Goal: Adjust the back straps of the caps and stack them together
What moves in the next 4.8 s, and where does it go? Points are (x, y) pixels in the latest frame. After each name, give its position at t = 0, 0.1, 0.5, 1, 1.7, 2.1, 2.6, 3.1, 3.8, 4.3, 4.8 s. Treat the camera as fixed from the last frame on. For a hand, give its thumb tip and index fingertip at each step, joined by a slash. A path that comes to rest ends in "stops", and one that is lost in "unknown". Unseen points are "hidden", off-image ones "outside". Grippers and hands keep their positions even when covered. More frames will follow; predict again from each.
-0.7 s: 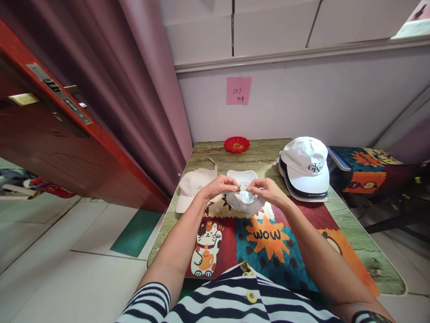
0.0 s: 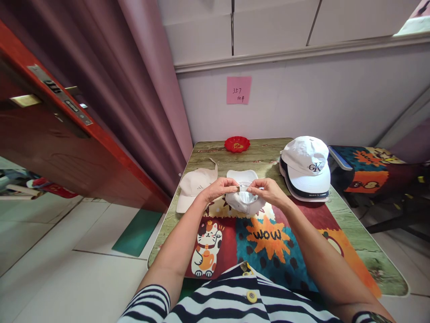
white cap with navy pony logo: (245, 195) (245, 195) (244, 195) (246, 195) (247, 200) (249, 213) (251, 209) (247, 201) (249, 198) (245, 195) (233, 179)
left hand: (239, 190)/(240, 190) (238, 191)/(239, 191) (236, 190)/(236, 191) (224, 196)/(234, 187) (224, 176)/(232, 176) (217, 186)/(238, 185) (215, 181)/(240, 177) (212, 178)/(241, 173) (217, 174)/(239, 171) (214, 173)/(233, 168) (206, 169)/(225, 163)
right hand: (247, 189)/(251, 195) (247, 189)/(251, 195) (251, 188)/(249, 188) (269, 195)/(258, 187) (268, 177)/(257, 178) (271, 184)/(255, 184) (285, 182)/(256, 177) (276, 174)/(252, 170) (269, 172)/(254, 167) (262, 177)/(246, 175) (260, 190)/(255, 183)

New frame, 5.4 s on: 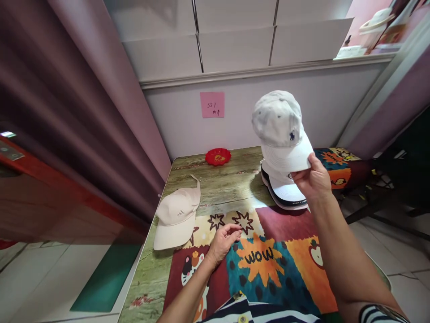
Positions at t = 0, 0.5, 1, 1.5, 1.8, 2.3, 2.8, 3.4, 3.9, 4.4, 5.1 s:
white cap with navy pony logo: (282, 130) (285, 162) (285, 169) (287, 171) (285, 169) (288, 175) stops
beige baseball cap: (177, 216) (177, 216) (177, 216) (177, 216) (177, 216) (177, 216) (177, 216) (180, 218) (181, 217) (179, 215) (217, 187)
left hand: (241, 232)/(242, 230) (240, 232)/(241, 230) (240, 233)/(241, 231) (239, 233)/(241, 231) (239, 233)/(241, 232) (241, 236)/(242, 234) (220, 223)/(220, 220) (191, 209)/(163, 200) (192, 212)/(164, 202) (187, 212)/(163, 198) (218, 208)/(192, 187)
right hand: (307, 156)/(304, 149) (311, 170)/(309, 167) (309, 186)/(307, 184) (310, 191)/(317, 191) (282, 182)/(311, 175) (280, 187)/(313, 180) (232, 212)/(233, 205) (233, 215)/(233, 210) (233, 215)/(232, 210) (233, 215)/(232, 210) (231, 190)/(233, 183)

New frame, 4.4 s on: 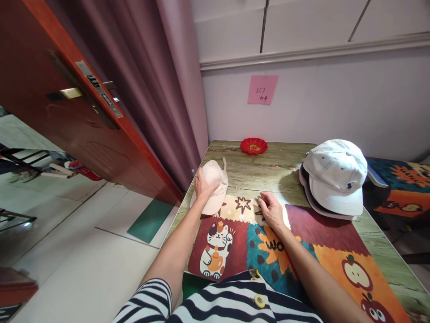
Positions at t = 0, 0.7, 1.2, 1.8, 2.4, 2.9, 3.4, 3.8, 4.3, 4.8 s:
beige baseball cap: (212, 185) (256, 166) (255, 199) (259, 201) (252, 198) stops
left hand: (218, 185)/(201, 168) (251, 187)/(233, 161) (247, 218)/(243, 201) (261, 198)/(265, 197) (252, 187)/(248, 186) (252, 189)/(248, 189) (251, 186)/(248, 187) (251, 187)/(248, 186) (254, 186)/(250, 187) (255, 187)/(252, 189)
right hand: (260, 199)/(260, 195) (269, 173)/(271, 167) (274, 198)/(274, 199) (289, 184)/(280, 189) (265, 190)/(263, 195) (260, 187)/(260, 193) (260, 189)/(259, 197) (258, 191)/(258, 198) (259, 193)/(260, 202) (263, 195)/(266, 204)

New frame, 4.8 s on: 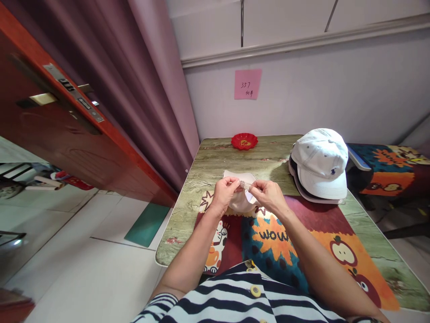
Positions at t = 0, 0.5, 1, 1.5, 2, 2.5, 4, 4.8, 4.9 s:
left hand: (243, 181)/(241, 183) (245, 182)/(241, 184) (248, 187)/(245, 187) (245, 187)/(243, 188) (246, 187)/(244, 191) (246, 194)/(247, 190) (245, 193)/(246, 182) (241, 191)/(239, 183) (240, 192)/(239, 183)
right hand: (251, 188)/(255, 197) (248, 186)/(251, 194) (247, 187)/(251, 187) (250, 188)/(253, 192) (250, 188)/(252, 192) (250, 185)/(251, 192) (246, 188)/(249, 192) (251, 189)/(253, 194) (251, 192)/(254, 197)

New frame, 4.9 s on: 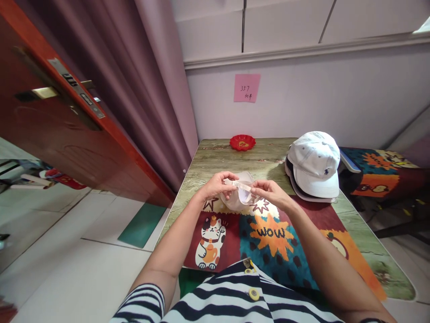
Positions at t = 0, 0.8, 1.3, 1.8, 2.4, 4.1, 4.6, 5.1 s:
beige baseball cap: (239, 193) (246, 187) (248, 194) (250, 199) (254, 198) (248, 196) (240, 184) hidden
left hand: (239, 189)/(239, 181) (244, 176)/(242, 176) (240, 188)/(238, 190) (243, 194)/(237, 196) (244, 195)/(241, 196) (220, 172)/(236, 170) (220, 169)/(233, 166) (232, 179)/(246, 186)
right hand: (251, 189)/(253, 194) (254, 180)/(260, 188) (252, 187)/(255, 194) (260, 195)/(259, 199) (269, 192)/(266, 196) (276, 177)/(265, 175) unknown

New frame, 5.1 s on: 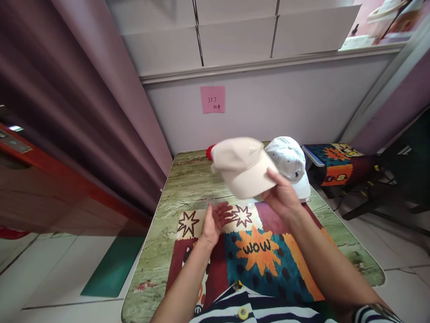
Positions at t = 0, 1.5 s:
left hand: (210, 201)/(226, 204) (231, 221)/(232, 220)

